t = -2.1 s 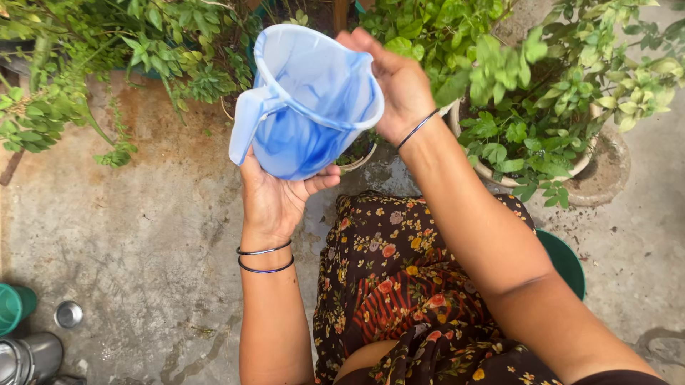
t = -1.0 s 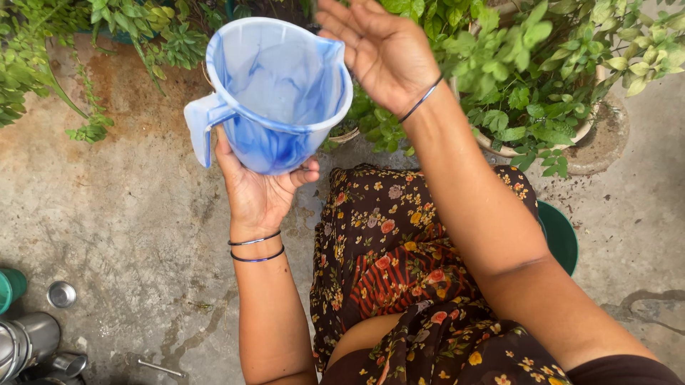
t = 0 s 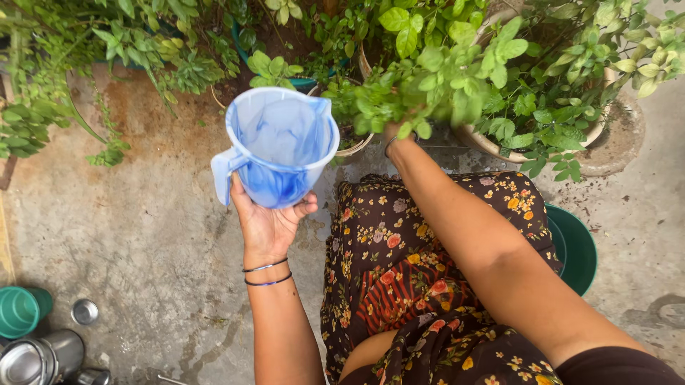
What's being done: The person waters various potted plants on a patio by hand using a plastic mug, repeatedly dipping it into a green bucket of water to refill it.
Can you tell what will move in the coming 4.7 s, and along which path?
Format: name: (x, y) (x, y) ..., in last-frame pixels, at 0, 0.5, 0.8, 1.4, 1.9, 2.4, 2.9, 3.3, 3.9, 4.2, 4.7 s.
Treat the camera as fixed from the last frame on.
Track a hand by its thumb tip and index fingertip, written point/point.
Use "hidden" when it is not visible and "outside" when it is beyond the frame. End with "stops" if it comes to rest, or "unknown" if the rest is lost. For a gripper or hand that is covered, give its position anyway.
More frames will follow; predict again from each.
blue and white marbled plastic mug: (279, 148) (292, 175) (312, 151) (297, 110) (306, 109) (303, 107) (303, 104) (307, 87) (310, 107) (317, 116) (323, 141)
left hand: (231, 175)/(287, 157) (249, 193)/(299, 184) (275, 169)/(319, 160) (263, 132)/(307, 125) (266, 131)/(311, 124) (265, 132)/(309, 124) (261, 130)/(308, 121) (255, 118)/(310, 107) (258, 135)/(314, 120) (266, 140)/(319, 130) (270, 156)/(331, 153)
right hand: (386, 90)/(387, 84) (313, 94)/(307, 70) (321, 81)/(311, 67) (349, 54)/(331, 57) (355, 44)/(337, 49) (349, 46)/(333, 47) (350, 43)/(333, 41) (368, 20)/(349, 13) (387, 119)/(374, 119) (405, 118)/(400, 119) (335, 79)/(332, 68)

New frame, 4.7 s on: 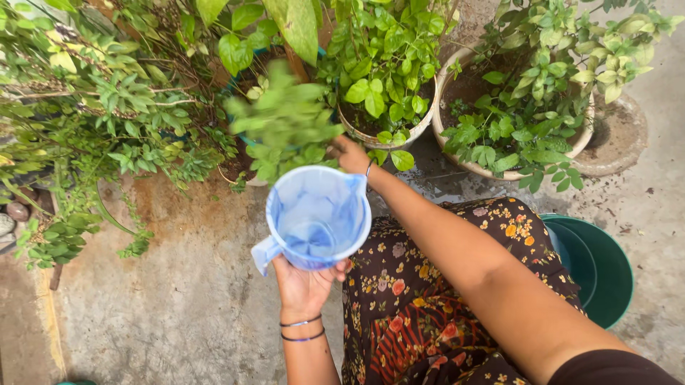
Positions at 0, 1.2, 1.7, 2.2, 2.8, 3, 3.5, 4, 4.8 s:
blue and white marbled plastic mug: (316, 217) (296, 169) (295, 169) (291, 168) (285, 165) (283, 167) (282, 168) (281, 169) (288, 172)
left hand: (269, 240)/(325, 226) (270, 197)/(300, 178) (267, 196)/(299, 176) (260, 196)/(295, 175) (255, 198)/(288, 175) (253, 199)/(288, 176) (252, 198)/(285, 175) (252, 198)/(285, 175) (260, 200)/(294, 179)
right hand: (325, 149)/(321, 139) (340, 120)/(324, 118) (332, 125)/(318, 126) (323, 121)/(309, 123) (322, 115)/(311, 114) (323, 111)/(313, 111) (317, 115)/(305, 115) (315, 119)/(300, 121) (349, 183)/(345, 191)

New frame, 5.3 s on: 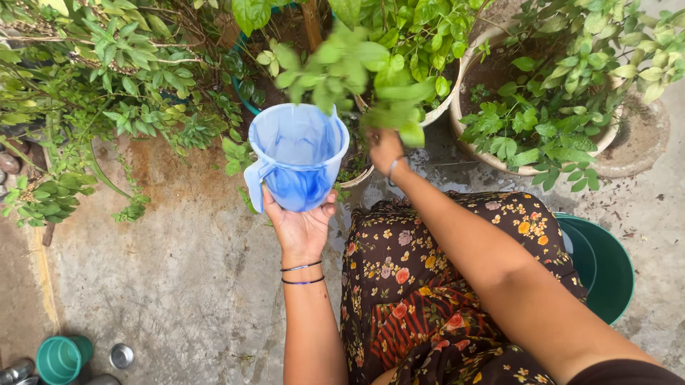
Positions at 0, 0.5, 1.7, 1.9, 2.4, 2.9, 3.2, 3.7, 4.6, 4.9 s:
blue and white marbled plastic mug: (296, 156) (317, 172) (304, 137) (303, 137) (324, 136) (400, 107) (395, 102) (346, 130) (363, 77) (372, 83)
left hand: (263, 185)/(303, 164) (284, 194)/(322, 181) (268, 164)/(305, 145) (266, 166)/(303, 146) (282, 161)/(324, 146) (350, 132)/(399, 122) (357, 134)/(405, 118) (318, 162)/(360, 138) (332, 109)/(368, 88) (333, 111)/(372, 94)
right hand: (368, 132)/(370, 127) (329, 126)/(329, 100) (341, 88)/(325, 87) (342, 87)/(329, 89) (364, 78)/(347, 79) (435, 59)/(421, 45) (427, 24)/(413, 21) (355, 16)/(312, 46) (463, 28)/(430, 23) (453, 31)/(423, 28)

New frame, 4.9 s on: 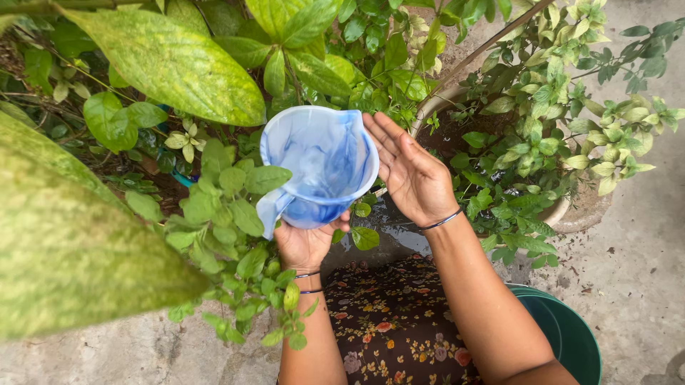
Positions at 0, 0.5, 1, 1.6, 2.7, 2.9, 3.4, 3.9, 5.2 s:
blue and white marbled plastic mug: (318, 167) (335, 171) (329, 171) (331, 176) (337, 192) (316, 189) (312, 188) (294, 186) (318, 186)
left hand: (272, 204)/(319, 177) (275, 198)/(328, 180) (277, 199)/(329, 182) (274, 200)/(327, 182) (284, 197)/(331, 182) (276, 238)/(313, 175) (257, 220)/(306, 185) (242, 229)/(282, 181) (258, 224)/(309, 189)
right hand: (406, 135)/(373, 117) (412, 135)/(379, 122) (408, 136)/(374, 125) (407, 141)/(376, 129) (404, 147)/(377, 126) (403, 146)/(384, 121) (401, 144)/(378, 125) (387, 147)/(360, 130) (390, 152)/(364, 133)

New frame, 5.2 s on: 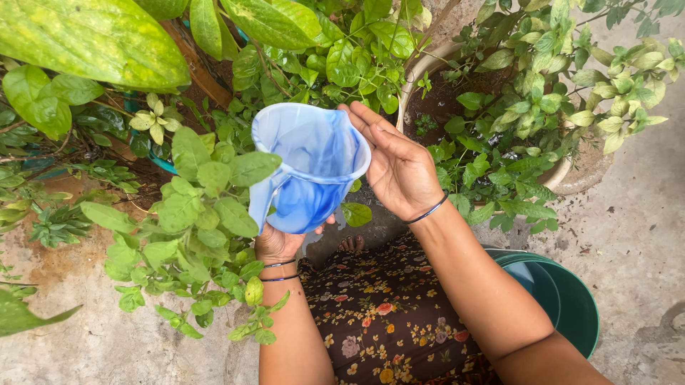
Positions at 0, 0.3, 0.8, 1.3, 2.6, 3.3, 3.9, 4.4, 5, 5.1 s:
blue and white marbled plastic mug: (307, 167) (311, 166) (330, 161) (334, 158) (333, 159) (331, 161) (338, 160) (343, 159) (340, 159) (335, 158)
left hand: (246, 211)/(298, 171) (250, 208)/(297, 166) (271, 199)/(305, 167) (284, 206)/(301, 163) (274, 198)/(322, 166) (286, 213)/(327, 169) (271, 213)/(309, 168) (267, 209)/(304, 170) (270, 204)/(306, 169) (276, 198)/(312, 167)
right hand: (379, 125)/(351, 106) (381, 125)/(353, 104) (401, 121)/(372, 99) (403, 123)/(376, 100) (401, 126)/(377, 99) (416, 114)/(385, 97) (406, 120)/(375, 106) (408, 121)/(380, 104) (404, 122)/(377, 104) (401, 124)/(373, 104)

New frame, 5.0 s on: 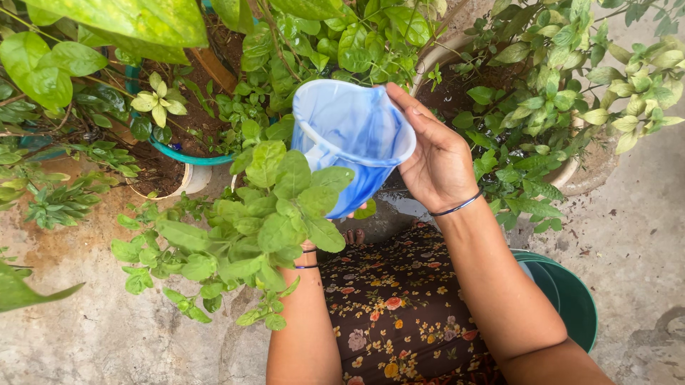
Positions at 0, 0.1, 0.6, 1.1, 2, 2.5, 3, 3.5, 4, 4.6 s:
blue and white marbled plastic mug: (347, 147) (341, 146) (340, 139) (338, 137) (336, 139) (335, 139) (367, 155) (395, 152) (438, 152) (427, 146)
left hand: (275, 191)/(311, 157) (281, 185)/(317, 154) (280, 180)/(321, 152) (275, 177)/(319, 151) (271, 183)/(314, 147) (270, 175)/(320, 148) (268, 185)/(314, 157) (293, 174)/(330, 156) (353, 154)/(384, 143) (359, 152)/(386, 146)
right hand: (416, 108)/(387, 90) (412, 110)/(383, 89) (410, 111)/(383, 89) (410, 111)/(382, 90) (404, 117)/(378, 95) (403, 117)/(378, 94) (429, 100)/(400, 88) (454, 92)/(419, 79) (485, 130)/(471, 126) (495, 142)/(483, 134)

